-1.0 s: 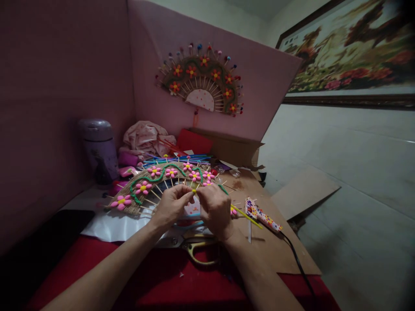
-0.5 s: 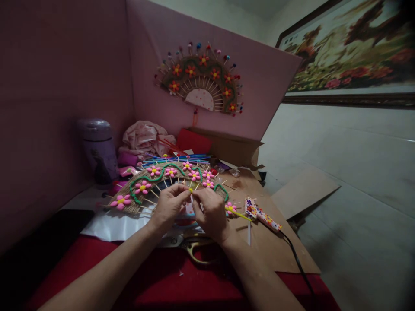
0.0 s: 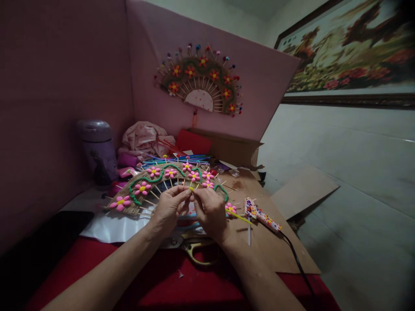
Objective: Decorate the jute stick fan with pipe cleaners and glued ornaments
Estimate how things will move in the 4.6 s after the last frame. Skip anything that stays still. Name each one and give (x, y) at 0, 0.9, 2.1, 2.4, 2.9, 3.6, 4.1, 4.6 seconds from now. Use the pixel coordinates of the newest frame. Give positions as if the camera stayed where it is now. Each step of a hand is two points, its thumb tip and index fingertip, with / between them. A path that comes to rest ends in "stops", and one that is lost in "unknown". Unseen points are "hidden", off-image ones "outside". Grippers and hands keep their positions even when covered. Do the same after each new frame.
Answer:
long yellow pipe cleaner: (230, 211) (231, 202) (236, 213) (232, 211) (231, 209) (238, 209) (234, 216) (239, 214)
left hand: (193, 190)/(192, 193) (195, 193)/(195, 194) (197, 199)/(195, 201) (194, 192)/(191, 195) (195, 192)/(193, 194) (198, 199)/(196, 203) (195, 198)/(195, 201) (198, 196)/(196, 199)
right hand: (197, 198)/(192, 198) (198, 196)/(195, 198) (200, 194)/(197, 197) (195, 197)/(193, 202) (196, 197)/(195, 202) (200, 201)/(198, 206) (197, 199)/(200, 204) (198, 196)/(199, 202)

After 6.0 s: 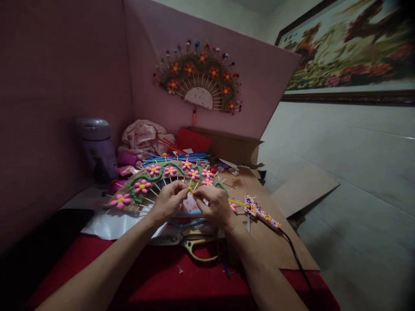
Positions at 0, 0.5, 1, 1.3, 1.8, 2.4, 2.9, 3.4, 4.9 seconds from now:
long yellow pipe cleaner: (231, 201) (197, 195) (193, 190) (194, 192) (195, 195) (195, 194) (196, 194) (195, 192) (193, 191)
left hand: (192, 189)/(187, 193) (197, 196)/(194, 200) (193, 189)/(190, 193) (195, 192)/(194, 194) (196, 195)/(196, 199) (195, 196)/(196, 198) (197, 194)/(196, 197) (197, 193)/(197, 195) (192, 190)/(190, 192)
right hand: (197, 199)/(194, 200) (198, 190)/(198, 193) (194, 194)/(192, 198) (196, 195)/(192, 199) (198, 198)/(197, 203) stops

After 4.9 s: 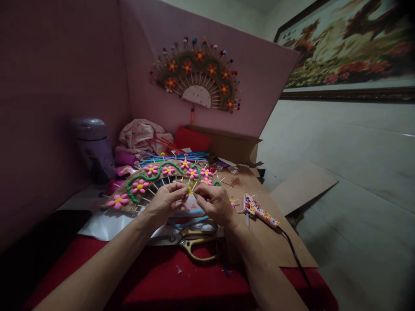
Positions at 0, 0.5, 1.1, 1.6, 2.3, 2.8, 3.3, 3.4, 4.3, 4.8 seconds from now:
left hand: (190, 190)/(188, 192) (194, 192)/(190, 196) (192, 190)/(189, 192) (197, 199)/(193, 200) (192, 188)/(189, 191) (194, 193)/(195, 190) (193, 190)/(193, 194) (193, 190)/(192, 193) (192, 191)/(192, 195) (193, 196)/(194, 199)

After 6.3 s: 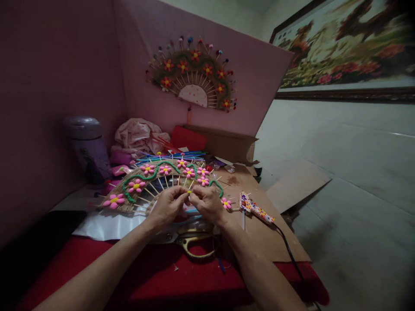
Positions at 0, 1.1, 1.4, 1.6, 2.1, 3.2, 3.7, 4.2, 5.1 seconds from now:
long yellow pipe cleaner: (189, 193) (187, 188) (191, 186) (196, 182) (201, 185) (202, 174) (185, 165) (189, 167) (200, 192)
gold-handled scissors: (185, 238) (185, 238) (185, 238) (185, 238) (185, 238) (185, 238) (185, 239) (221, 223) (200, 207)
left hand: (191, 194)/(191, 198) (189, 188)/(187, 194) (182, 182)/(180, 186) (173, 178)/(171, 181) (177, 181)/(175, 184) (180, 181)/(177, 182) (167, 174)/(166, 174) (173, 177)/(172, 179) (183, 186)/(182, 189)
right hand: (191, 195)/(194, 204) (191, 192)/(190, 197) (204, 178)/(194, 186) (229, 164)/(210, 170) (194, 186)/(194, 185) (201, 201)/(196, 202) (206, 248)/(190, 231) (218, 237)/(217, 222) (192, 216)/(194, 204)

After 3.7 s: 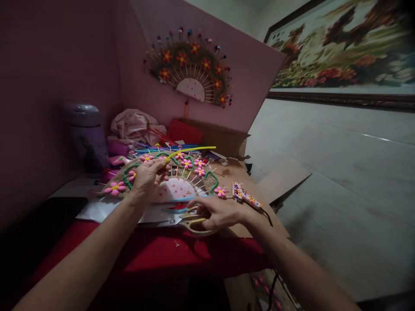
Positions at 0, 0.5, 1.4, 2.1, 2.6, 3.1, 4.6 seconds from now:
long yellow pipe cleaner: (191, 149) (195, 152) (208, 172) (203, 182) (190, 202) stops
small yellow pipe cleaner coil: hidden hidden hidden hidden (185, 180) (160, 154) (184, 169)
gold-handled scissors: (185, 220) (218, 205) (199, 191) (200, 199) (210, 187) (206, 215) (183, 228)
left hand: (168, 162)/(167, 163) (175, 165)/(173, 167) (184, 173)/(183, 176) (190, 183)/(184, 186) (186, 181)/(182, 184) (162, 157)/(161, 159) (185, 170)/(184, 175)
right hand: (204, 227)/(190, 214) (216, 216)/(214, 205) (193, 199)/(194, 190) (193, 207)/(195, 206) (205, 191)/(207, 189) (207, 224)/(203, 211) (193, 182)/(189, 182)

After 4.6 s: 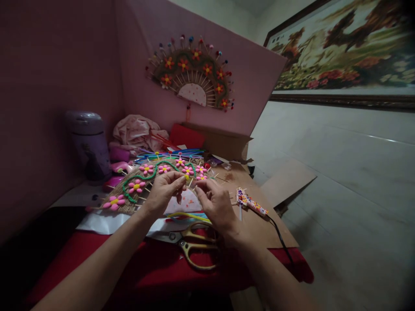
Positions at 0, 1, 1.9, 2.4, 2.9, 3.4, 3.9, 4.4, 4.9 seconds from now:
small yellow pipe cleaner coil: (187, 177) (191, 186) (190, 182) (192, 187) (192, 184) (190, 182) (190, 182) (193, 186) (192, 186)
floral-patterned glue gun: (250, 202) (250, 202) (250, 202) (250, 202) (250, 202) (248, 200) (262, 192) (226, 198) (219, 198)
left hand: (188, 178)/(187, 183) (191, 188)/(191, 192) (192, 184)/(190, 185) (194, 189)/(192, 191) (193, 187)/(191, 189) (191, 183)/(190, 184) (191, 185)/(191, 186) (194, 188)/(195, 192) (194, 188)/(195, 191)
right hand: (196, 190)/(192, 190) (194, 188)/(193, 193) (194, 184)/(194, 191) (192, 188)/(192, 188) (196, 188)/(194, 185) (251, 205)/(245, 192) (257, 198)/(258, 195) (219, 209)/(221, 227) (210, 207)/(214, 228)

